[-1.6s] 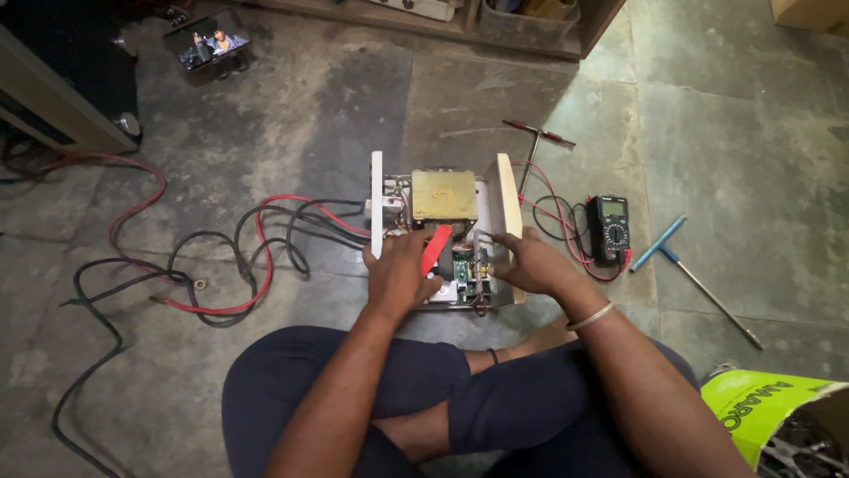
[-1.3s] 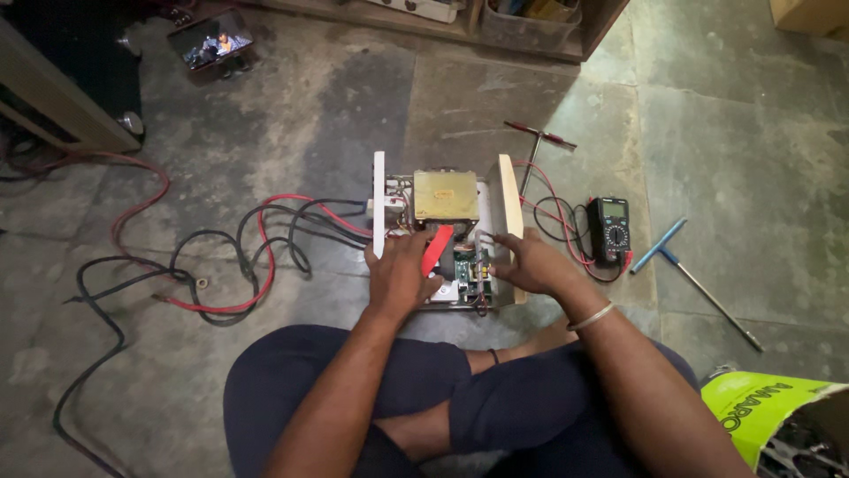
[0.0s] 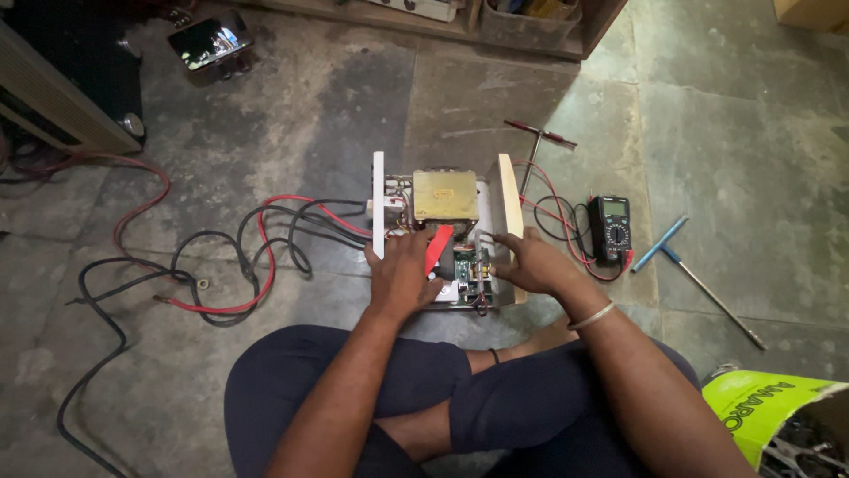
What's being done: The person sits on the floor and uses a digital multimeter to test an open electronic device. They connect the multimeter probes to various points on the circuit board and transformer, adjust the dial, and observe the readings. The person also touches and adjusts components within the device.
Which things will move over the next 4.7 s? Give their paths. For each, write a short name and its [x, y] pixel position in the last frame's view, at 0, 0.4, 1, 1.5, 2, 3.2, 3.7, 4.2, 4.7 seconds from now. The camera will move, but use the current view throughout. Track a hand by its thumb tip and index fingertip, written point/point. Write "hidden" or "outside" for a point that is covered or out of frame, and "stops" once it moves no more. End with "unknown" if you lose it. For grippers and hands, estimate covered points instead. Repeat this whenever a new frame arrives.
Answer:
left hand: [440, 286]/[430, 231] [444, 286]/[440, 232] [445, 288]/[446, 259] [448, 281]/[444, 270] [445, 279]/[443, 250] [410, 233]/[379, 209] [399, 217]/[387, 211] [395, 214]/[386, 210] [417, 232]/[386, 212]
right hand: [495, 273]/[496, 237] [494, 272]/[497, 236] [494, 273]/[495, 236] [492, 274]/[495, 236] [493, 274]/[494, 237] [502, 238]/[558, 194] [496, 239]/[506, 223] [496, 241]/[529, 202] [495, 241]/[515, 197]

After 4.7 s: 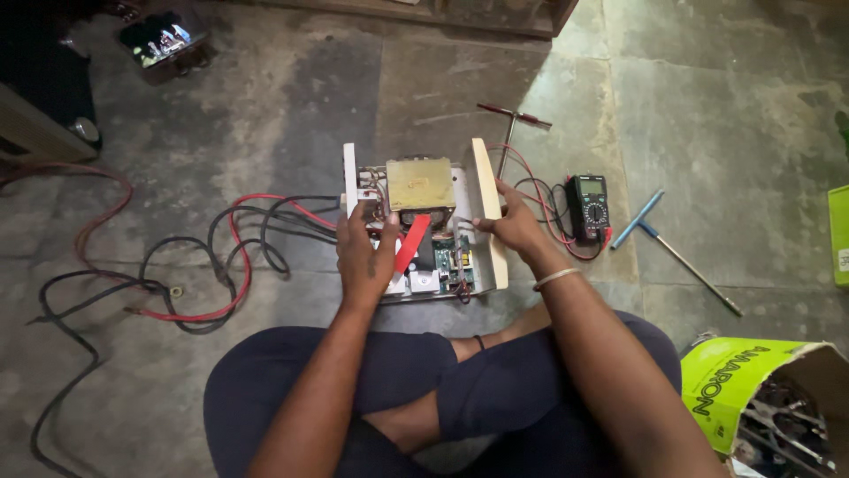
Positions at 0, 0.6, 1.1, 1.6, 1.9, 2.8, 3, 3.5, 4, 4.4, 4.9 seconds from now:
left hand: [394, 222]/[361, 203] [428, 300]/[426, 251] [443, 292]/[443, 279] [446, 290]/[445, 276] [445, 287]/[445, 277] [445, 290]/[443, 284] [445, 296]/[445, 285] [446, 287]/[450, 287] [441, 285]/[444, 280] stops
right hand: [475, 225]/[494, 178] [479, 220]/[492, 191] stops

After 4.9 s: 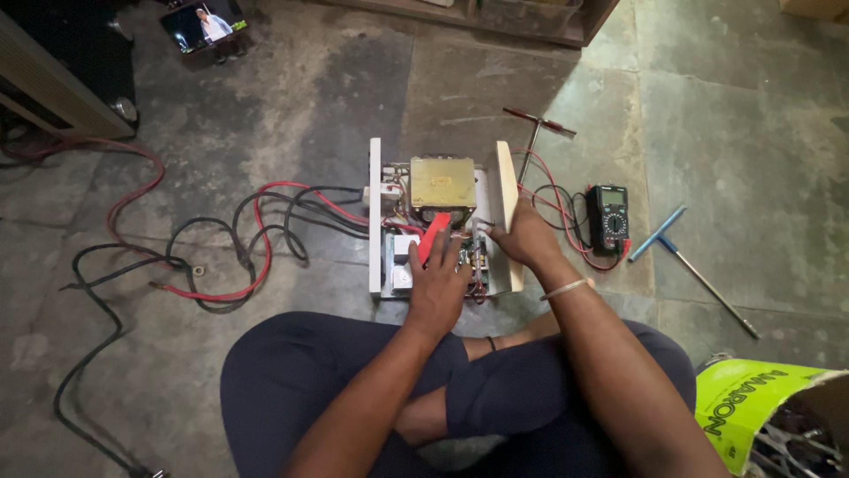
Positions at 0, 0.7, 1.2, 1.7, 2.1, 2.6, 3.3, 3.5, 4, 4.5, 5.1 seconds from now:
right hand: [487, 231]/[517, 200] [488, 233]/[518, 202] [493, 226]/[521, 204] [494, 221]/[509, 203] [494, 223]/[511, 196] [494, 224]/[509, 193] [496, 222]/[511, 199] [497, 224]/[511, 197] [498, 225]/[506, 206] stops

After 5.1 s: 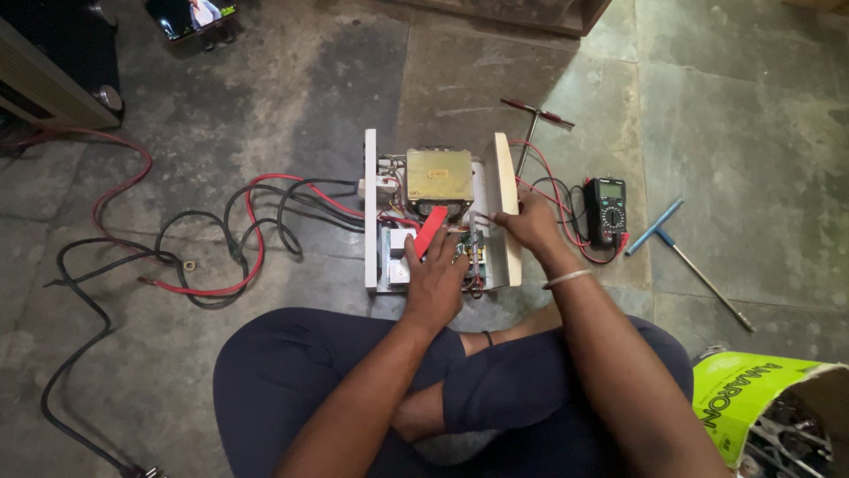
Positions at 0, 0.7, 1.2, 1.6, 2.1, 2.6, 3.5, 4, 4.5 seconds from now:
right hand: [494, 217]/[503, 200] [495, 216]/[507, 203] [491, 218]/[513, 196] [490, 219]/[515, 197] [489, 221]/[517, 197] [490, 223]/[519, 176] stops

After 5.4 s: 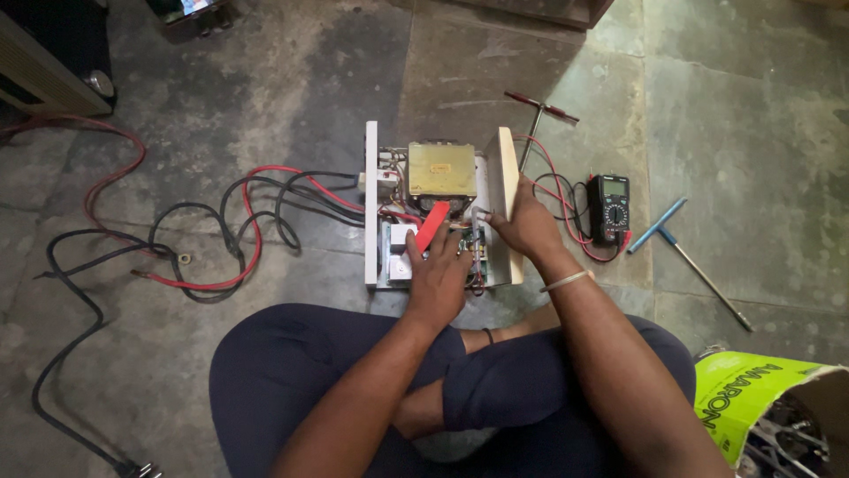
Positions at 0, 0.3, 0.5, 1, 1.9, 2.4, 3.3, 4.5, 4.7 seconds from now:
left hand: [454, 279]/[465, 263] [455, 280]/[464, 264] [454, 281]/[465, 264] [454, 279]/[465, 263] [454, 278]/[466, 263] [454, 281]/[465, 265] [458, 282]/[464, 267] [470, 274]/[470, 264] [485, 293]/[484, 269]

